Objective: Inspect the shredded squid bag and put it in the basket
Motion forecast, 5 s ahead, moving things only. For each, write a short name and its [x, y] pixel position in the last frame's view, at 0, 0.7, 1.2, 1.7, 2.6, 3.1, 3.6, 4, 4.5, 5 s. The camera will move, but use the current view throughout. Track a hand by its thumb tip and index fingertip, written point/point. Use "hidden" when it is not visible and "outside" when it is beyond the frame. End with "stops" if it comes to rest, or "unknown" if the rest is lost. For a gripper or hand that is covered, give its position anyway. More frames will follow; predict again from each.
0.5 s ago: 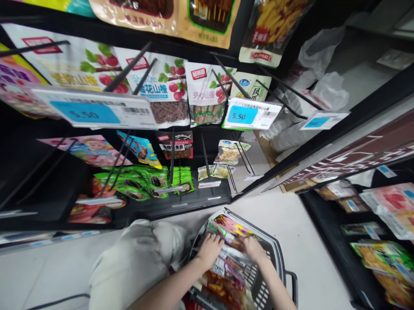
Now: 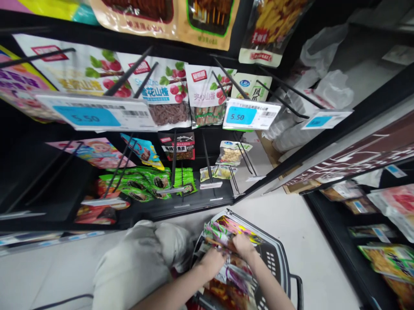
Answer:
purple and white snack bag: [234, 273] [234, 273] [234, 273] [234, 273] [234, 273] [234, 273] [228, 270] [225, 269] [220, 267] [224, 264]
right hand: [239, 241]/[236, 243] [238, 241]/[236, 243] [235, 246]/[238, 240] [246, 242]/[245, 244] [234, 249]/[229, 245] [241, 247]/[237, 244] [236, 243]/[233, 242] [243, 251]/[241, 250] [236, 261]/[237, 260] [245, 241]/[244, 237]

